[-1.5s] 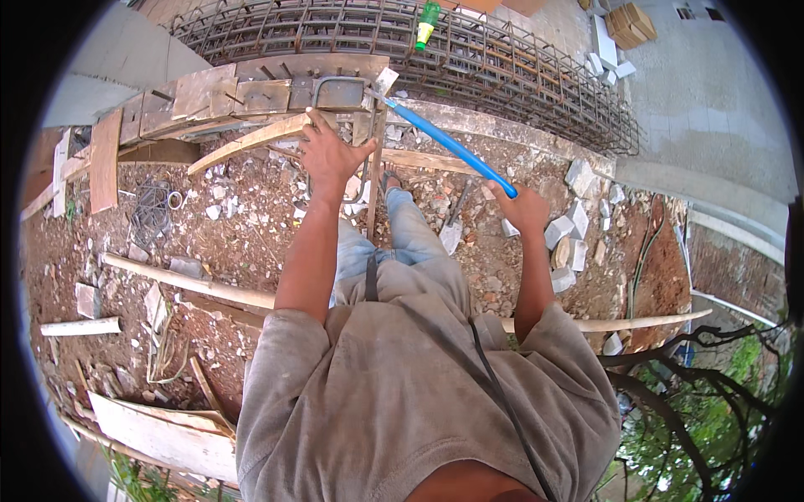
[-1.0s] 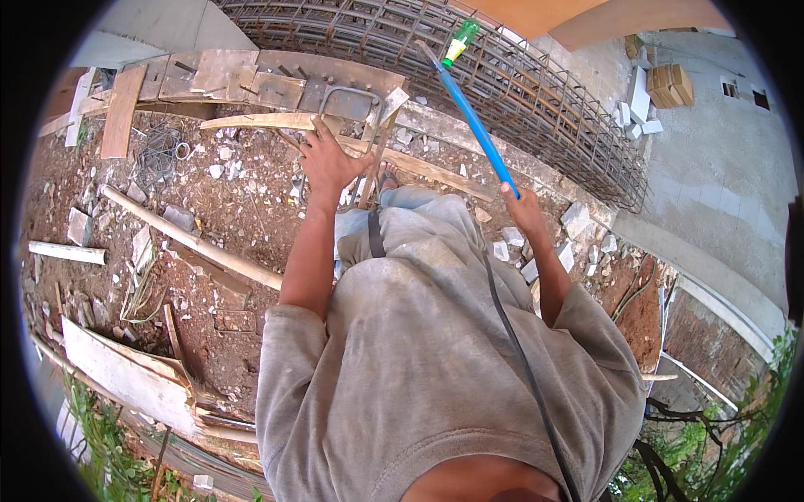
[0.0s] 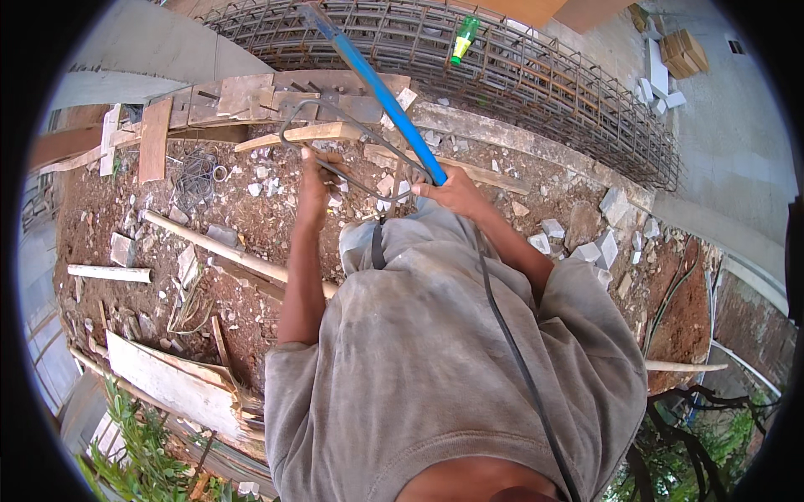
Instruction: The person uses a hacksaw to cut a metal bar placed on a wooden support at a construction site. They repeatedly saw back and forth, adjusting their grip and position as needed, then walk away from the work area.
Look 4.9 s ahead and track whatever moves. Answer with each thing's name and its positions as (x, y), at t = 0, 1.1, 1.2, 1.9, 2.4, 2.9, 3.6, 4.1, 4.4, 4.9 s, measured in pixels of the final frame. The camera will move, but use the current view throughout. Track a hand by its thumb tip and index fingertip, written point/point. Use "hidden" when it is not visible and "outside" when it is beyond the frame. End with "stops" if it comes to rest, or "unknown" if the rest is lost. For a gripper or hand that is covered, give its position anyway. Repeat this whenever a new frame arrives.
blue-handled rebar bending tool: (382, 93) (476, 162) (472, 152) (458, 154) (454, 156) (451, 160) (462, 155) (496, 172) (491, 225) hidden
rectangular rebar stirrup: (352, 148) (359, 154) (359, 154) (358, 151) (356, 147) (352, 142) (358, 142) (362, 139) (367, 95) (293, 160)
left hand: (299, 149)/(338, 151) (340, 120)/(340, 139) (341, 120)/(340, 140) (341, 115)/(339, 139) (341, 114)/(338, 141) (334, 124)/(332, 154) (332, 140)/(335, 164) (331, 144)/(334, 171) (325, 122)/(329, 156) (278, 198)/(304, 216)
right hand: (412, 191)/(417, 183) (494, 180)/(506, 182) (488, 169)/(500, 168) (488, 191)/(505, 200) (483, 198)/(506, 217) (476, 203)/(500, 221) (489, 198)/(511, 208) (489, 230)/(496, 244) (484, 246)/(496, 249) (347, 176)/(345, 164)

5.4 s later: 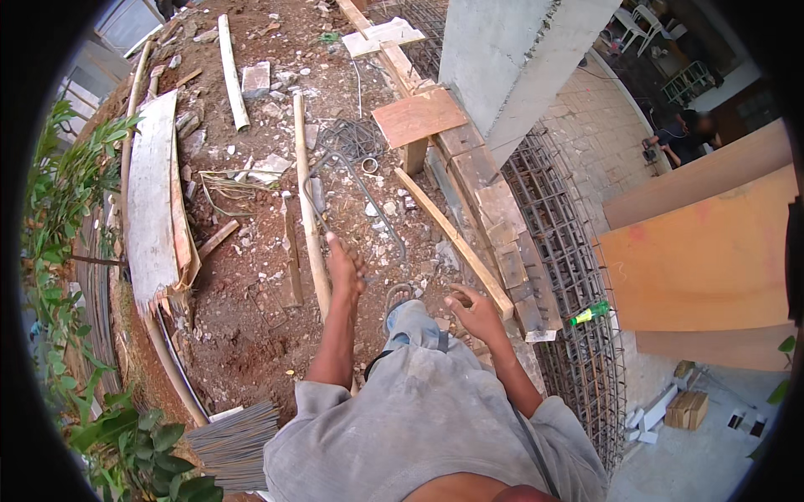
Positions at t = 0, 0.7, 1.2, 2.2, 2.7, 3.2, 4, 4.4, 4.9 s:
green plastic drink bottle: (589, 312) (589, 312) (589, 312) (541, 353) (509, 377) (386, 236) (291, 170) (258, 227) (221, 99)
left hand: (328, 235)/(342, 255) (408, 318)/(399, 318) (374, 335)/(360, 343) (608, 233)/(592, 226) (404, 153)/(405, 159) (296, 414)/(303, 419) (306, 206)/(298, 196) (280, 239)/(272, 252) (239, 112)/(235, 122)
right hand: (448, 303)/(454, 285) (471, 378)/(480, 370) (565, 329)/(568, 335) (539, 357)/(542, 367) (517, 402)/(531, 400) (428, 275)/(440, 285) (308, 153)/(317, 168) (349, 95)/(357, 103) (315, 103)/(339, 104)

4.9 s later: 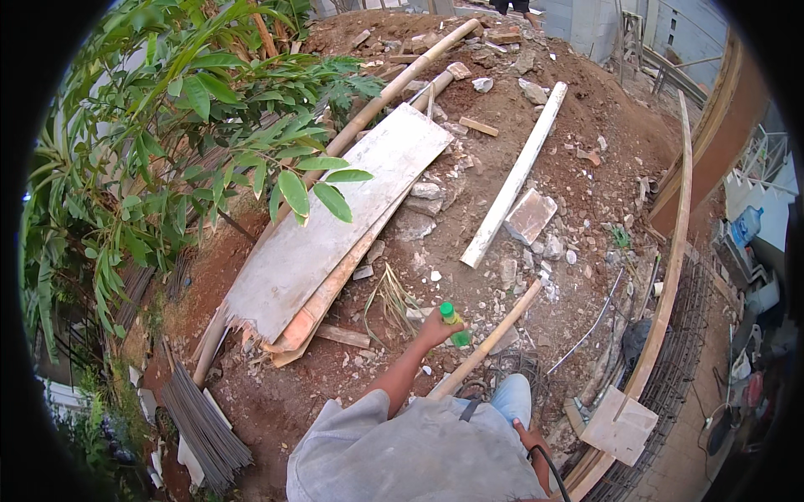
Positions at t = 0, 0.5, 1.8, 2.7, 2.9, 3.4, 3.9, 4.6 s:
green plastic drink bottle: (454, 324) (388, 411) (544, 227) (615, 121) (571, 130) (618, 99) (623, 88) (637, 70)
left hand: (461, 326)/(451, 318) (396, 414)/(384, 418) (550, 237)/(540, 238) (621, 126)/(614, 128) (577, 140)/(565, 144) (619, 101)/(607, 103) (622, 92)/(617, 94) (633, 69)/(630, 70)
right hand: (512, 422)/(529, 423) (567, 351)/(574, 344) (650, 232)/(651, 242) (665, 161)/(663, 173) (660, 145)/(658, 153) (661, 105)/(660, 111) (673, 111)/(680, 121) (677, 125)/(676, 133)

